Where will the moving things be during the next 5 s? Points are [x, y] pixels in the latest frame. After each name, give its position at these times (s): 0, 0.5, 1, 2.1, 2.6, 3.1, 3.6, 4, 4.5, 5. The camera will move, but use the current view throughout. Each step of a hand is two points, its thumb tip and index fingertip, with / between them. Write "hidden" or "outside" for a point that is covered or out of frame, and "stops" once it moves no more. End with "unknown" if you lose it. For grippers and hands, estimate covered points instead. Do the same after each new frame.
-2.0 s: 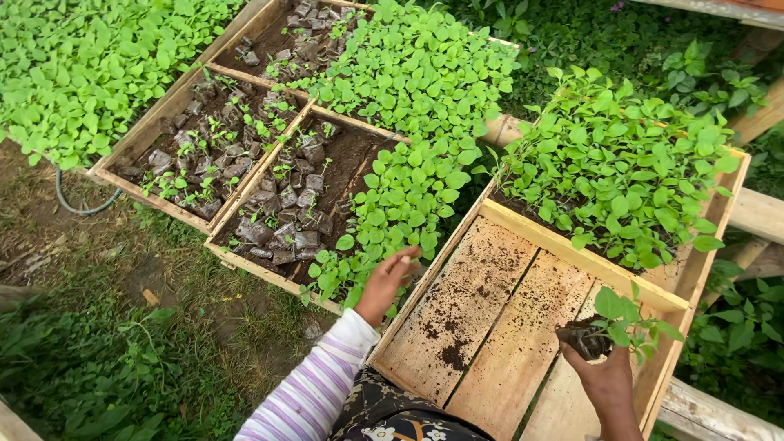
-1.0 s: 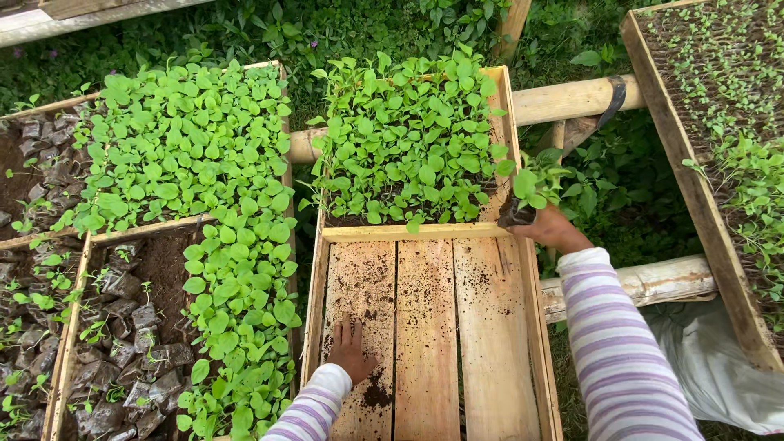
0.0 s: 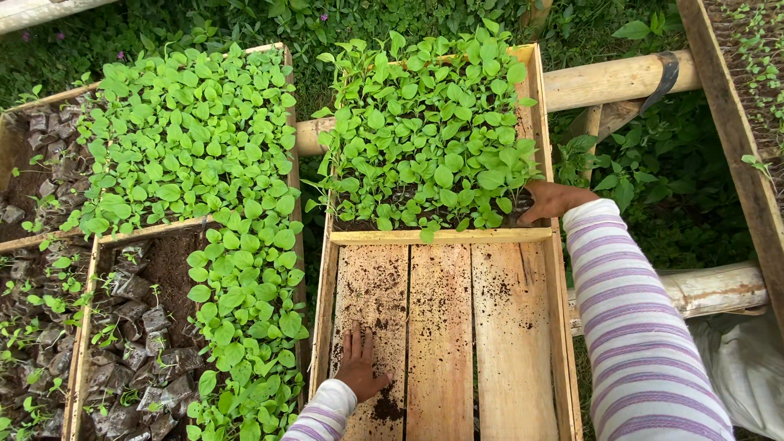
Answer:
left hand: [394, 380]/[370, 334] [395, 380]/[369, 336] [395, 380]/[370, 334] [395, 377]/[373, 334] [393, 376]/[372, 333] [393, 375]/[371, 332] [388, 368]/[383, 342] outside outside outside
right hand: [520, 228]/[525, 188] [518, 232]/[533, 234] [538, 224]/[539, 226] [391, 278]/[386, 245] [417, 279]/[425, 245] [458, 270]/[475, 237] [469, 284]/[478, 235] [447, 263]/[472, 246] [198, 408]/[212, 386] [254, 404]/[265, 385]

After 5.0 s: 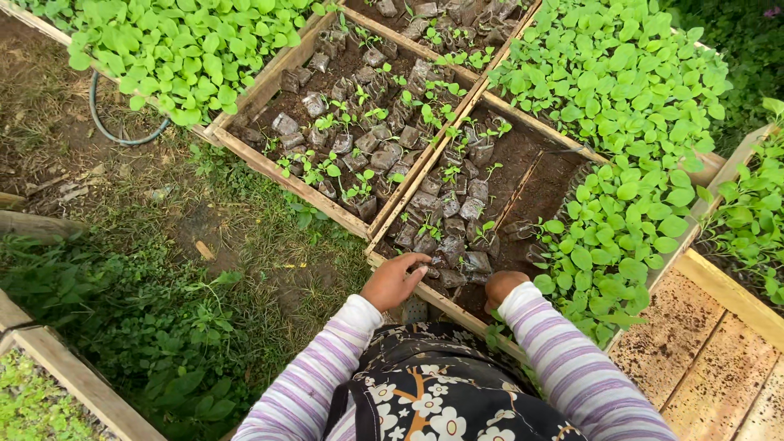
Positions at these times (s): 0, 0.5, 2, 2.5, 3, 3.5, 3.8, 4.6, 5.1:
bunch of leafy seedlings in dark soil plugs: hidden hidden hidden [473, 232] [476, 216] [479, 222] [459, 231] [357, 246] [391, 242]
left hand: [424, 272]/[429, 261] [406, 283]/[411, 273] [438, 261]/[450, 263] [455, 226]/[476, 240] [446, 195]/[477, 223] [453, 212]/[466, 227] [441, 225]/[457, 227] [348, 246]/[369, 240] [381, 241]/[405, 242]
right hand: [489, 312]/[499, 304] [490, 307]/[505, 292] [503, 302]/[488, 258] [480, 302]/[455, 276] [503, 260]/[510, 238] [478, 249]/[491, 222] [454, 258]/[468, 230] [501, 249]/[502, 236] [476, 254]/[494, 231]

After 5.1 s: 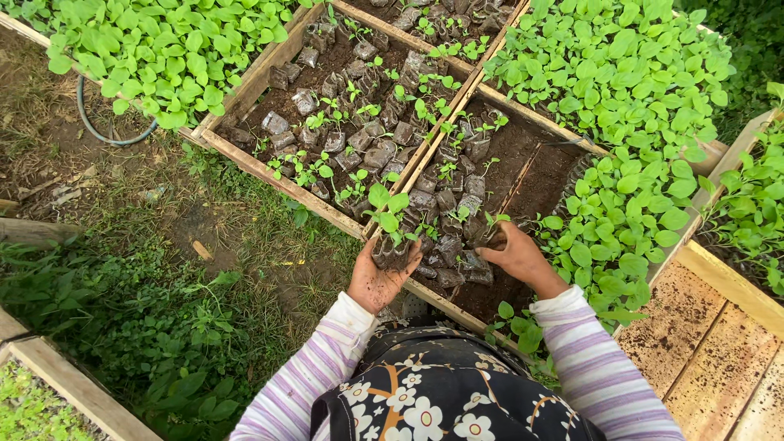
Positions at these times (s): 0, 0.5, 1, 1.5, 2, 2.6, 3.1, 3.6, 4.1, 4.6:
bunch of leafy seedlings in dark soil plugs: [391, 243] [427, 233] [424, 241] [406, 235] [402, 236] [445, 219] [525, 231] [653, 286] outside outside
left hand: [381, 242]/[405, 242] [420, 227]/[446, 233] [399, 231]/[429, 236] [386, 223]/[414, 227] [381, 227]/[405, 238] [420, 208]/[445, 228] [498, 215]/[525, 231] [620, 273]/[637, 285] outside outside
right hand: [478, 253]/[497, 228] [449, 256]/[461, 218] [437, 271]/[448, 238] [428, 270]/[430, 254] [506, 228]/[521, 224] [483, 240]/[479, 230] [543, 262]/[565, 241] [641, 311]/[724, 291] [774, 411]/outside outside

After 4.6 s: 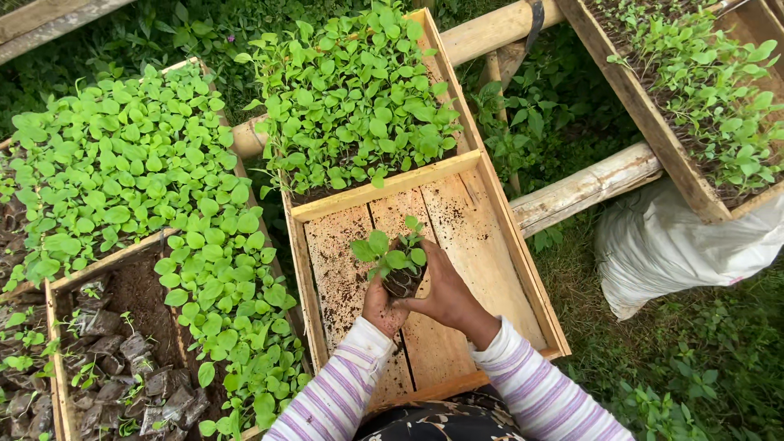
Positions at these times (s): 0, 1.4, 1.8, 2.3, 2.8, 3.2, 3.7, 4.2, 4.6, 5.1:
bunch of leafy seedlings in dark soil plugs: [399, 272] [480, 148] [468, 152] [467, 158] [456, 178] [459, 177] [479, 179] [457, 53] [413, 43] [413, 47]
left hand: [397, 258]/[408, 260] [464, 175]/[463, 161] [450, 176]/[451, 166] [442, 177]/[425, 172] [426, 189]/[432, 171] [433, 187]/[450, 175] [458, 172]/[460, 164] [453, 233]/[431, 217] stops
right hand: [391, 311]/[419, 245] [485, 165]/[494, 128] [486, 160]/[483, 129] [498, 168]/[479, 139] [486, 194]/[468, 160] [495, 196]/[483, 142] [497, 206]/[475, 150] [455, 79]/[470, 38] [428, 63]/[419, 29] [428, 64]/[415, 33]

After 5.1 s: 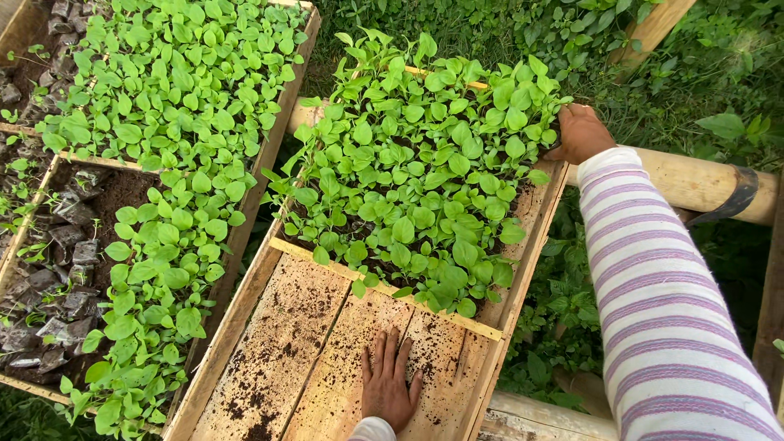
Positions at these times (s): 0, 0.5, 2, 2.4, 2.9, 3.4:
left hand: [424, 377]/[409, 341] [423, 376]/[408, 343] outside outside outside outside/[9, 434]
right hand: [545, 166]/[559, 120] [555, 140]/[568, 108] [500, 400]/[495, 395] [157, 395]/[169, 381] [148, 292]/[151, 264] [102, 279]/[115, 255]

